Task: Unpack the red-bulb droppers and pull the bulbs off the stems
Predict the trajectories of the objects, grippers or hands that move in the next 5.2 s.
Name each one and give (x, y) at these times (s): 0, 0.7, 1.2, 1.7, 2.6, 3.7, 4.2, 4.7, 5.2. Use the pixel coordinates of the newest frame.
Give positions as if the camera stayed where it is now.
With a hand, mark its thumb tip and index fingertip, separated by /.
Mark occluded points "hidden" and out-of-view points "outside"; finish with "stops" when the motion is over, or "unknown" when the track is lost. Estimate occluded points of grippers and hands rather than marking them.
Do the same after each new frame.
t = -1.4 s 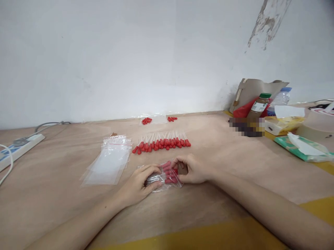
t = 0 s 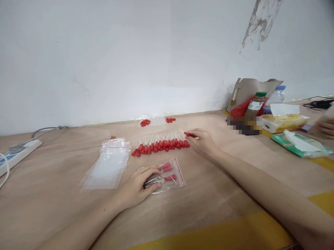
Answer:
pair of red-bulb droppers: (186, 134) (184, 143) (184, 143) (184, 143) (184, 143) (184, 143) hidden hidden hidden
small bunch of red-bulb droppers: (163, 169) (163, 169) (165, 171) (168, 174) (170, 171) (191, 141) stops
red-bulb dropper: (164, 179) (164, 179) (164, 179) (164, 179) (164, 179) (164, 179) (165, 178) (193, 145) (189, 135)
left hand: (159, 184)/(162, 176) (159, 185)/(162, 174) (159, 188)/(164, 174) (159, 187)/(163, 172) (158, 186)/(161, 170) (158, 186)/(161, 170) (159, 185)/(162, 170) (159, 191)/(167, 174) (154, 177)/(160, 168)
right hand: (188, 136)/(185, 134) (183, 154)/(185, 155) (174, 175)/(174, 172) (175, 177)/(176, 172) (175, 175)/(174, 171) (194, 146)/(190, 143) (179, 182)/(174, 177) (199, 144)/(200, 140) (192, 139)/(191, 137)

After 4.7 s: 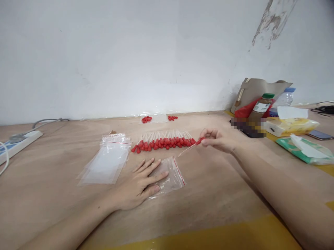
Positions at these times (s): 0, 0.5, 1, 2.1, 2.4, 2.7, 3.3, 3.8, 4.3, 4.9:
clear zip bag with red seal: (165, 178) (164, 174) (159, 181) (108, 160) (101, 163) stops
red-bulb dropper: (195, 144) (191, 134) (197, 137) (197, 138) (194, 138) stops
red dropper bulb: hidden hidden hidden hidden hidden hidden hidden (160, 159) (159, 163) (148, 159)
clear dropper stem: hidden hidden hidden hidden hidden hidden hidden (170, 157) (170, 164) (176, 156)
left hand: (157, 188)/(167, 172) (153, 174)/(159, 165) (148, 168)/(145, 172) (120, 150)/(121, 143) (150, 183)/(159, 168) (150, 182)/(158, 167) (170, 141)/(168, 141) (155, 163)/(158, 162) (159, 163)/(160, 166) (148, 159)/(150, 159)
right hand: (201, 143)/(202, 140) (193, 138)/(193, 136) (194, 137)/(192, 134) (194, 138)/(190, 135) (175, 179)/(166, 165) (174, 178)/(165, 165) (181, 168)/(173, 161) (174, 162)/(171, 154) (171, 164)/(172, 167) (182, 157)/(177, 156)

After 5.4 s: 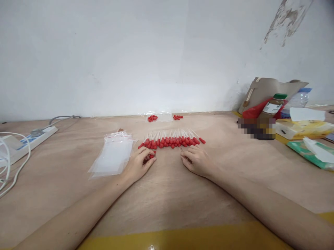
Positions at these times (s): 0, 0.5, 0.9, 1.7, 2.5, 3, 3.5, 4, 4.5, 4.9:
red dropper bulb: (152, 156) (171, 152) (171, 152) (171, 152) (171, 152) (171, 152) (171, 152) (156, 154) (159, 153) (161, 152)
red dropper bulb: hidden hidden (147, 144) (161, 160) (160, 167) (147, 154) (152, 156) (151, 156) (150, 156) hidden
clear dropper stem: hidden hidden hidden (173, 161) (171, 168) (184, 150) (179, 150) (178, 158) stops
left hand: (155, 158)/(155, 156) (154, 148)/(151, 146) (153, 142)/(149, 144) (155, 163)/(157, 160) (155, 166)/(157, 169) (147, 156)/(150, 150) (152, 160)/(151, 153) (155, 161)/(162, 158) (150, 160)/(154, 154) (157, 149)/(153, 145)
right hand: (183, 157)/(183, 159) (178, 170)/(179, 156) (179, 168)/(178, 152) (178, 164)/(174, 157) (180, 167)/(181, 170) (188, 151)/(185, 153) (183, 152)/(181, 153) (177, 162)/(176, 158) (177, 169)/(177, 160) (179, 164)/(179, 156)

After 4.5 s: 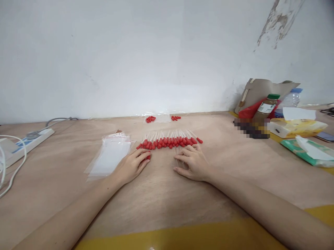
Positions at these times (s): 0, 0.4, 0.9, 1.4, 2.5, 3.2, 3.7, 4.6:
red dropper bulb: hidden hidden (147, 140) (160, 161) (145, 150) (145, 157) hidden hidden
clear dropper stem: hidden hidden hidden (172, 161) (186, 149) (181, 156) (181, 156) hidden
red dropper bulb: hidden hidden hidden hidden hidden hidden (160, 139) (162, 162)
left hand: (148, 160)/(152, 155) (155, 149)/(151, 146) (153, 138)/(150, 141) (157, 163)/(157, 161) (145, 153)/(149, 144) (155, 156)/(152, 151) (165, 138)/(160, 141) (159, 164)/(159, 162)
right hand: (175, 169)/(175, 160) (177, 164)/(177, 156) (186, 149)/(185, 146) (177, 163)/(173, 155) (188, 150)/(184, 149) (178, 171)/(177, 156) (183, 154)/(182, 151) (176, 163)/(172, 160)

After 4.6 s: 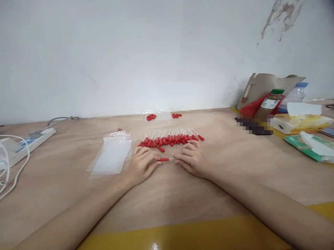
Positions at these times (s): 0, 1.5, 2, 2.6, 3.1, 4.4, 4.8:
red dropper bulb: (163, 160) (148, 145) (151, 151) hidden hidden hidden hidden
clear dropper stem: (174, 159) (182, 146) (180, 155) (180, 157) hidden hidden hidden
red dropper bulb: hidden hidden hidden hidden (155, 137) (162, 162) (162, 165)
left hand: (160, 162)/(160, 160) (148, 148)/(152, 140) (156, 155)/(153, 150) (156, 148)/(151, 143) (158, 139)/(155, 139) (163, 163)/(164, 163) (161, 165)/(162, 167)
right hand: (177, 160)/(174, 157) (185, 148)/(182, 148) (175, 161)/(175, 155) (171, 168)/(174, 148) (179, 150)/(179, 147) (175, 161)/(174, 162) (176, 163)/(176, 165)

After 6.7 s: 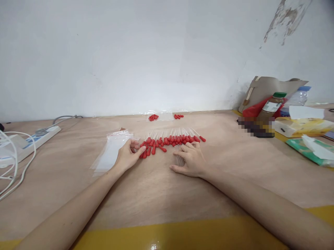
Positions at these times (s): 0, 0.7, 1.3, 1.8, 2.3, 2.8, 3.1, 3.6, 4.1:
red dropper bulb: hidden (148, 145) (165, 159) (165, 162) (156, 157) (138, 144) (138, 151) hidden hidden
clear dropper stem: hidden hidden (174, 159) (173, 162) (176, 160) (178, 147) (178, 155) (179, 156) hidden
left hand: (145, 147)/(139, 145) (146, 149)/(146, 146) (166, 162)/(169, 155) (165, 162)/(165, 164) (155, 158)/(159, 157) (140, 146)/(137, 143) (143, 148)/(140, 147) (150, 140)/(145, 142) (149, 144)/(146, 145)
right hand: (172, 166)/(174, 155) (183, 151)/(185, 137) (176, 158)/(173, 158) (178, 160)/(177, 163) (182, 159)/(179, 159) (181, 149)/(180, 152) (174, 162)/(175, 155) (175, 160)/(177, 152) (180, 154)/(180, 141)

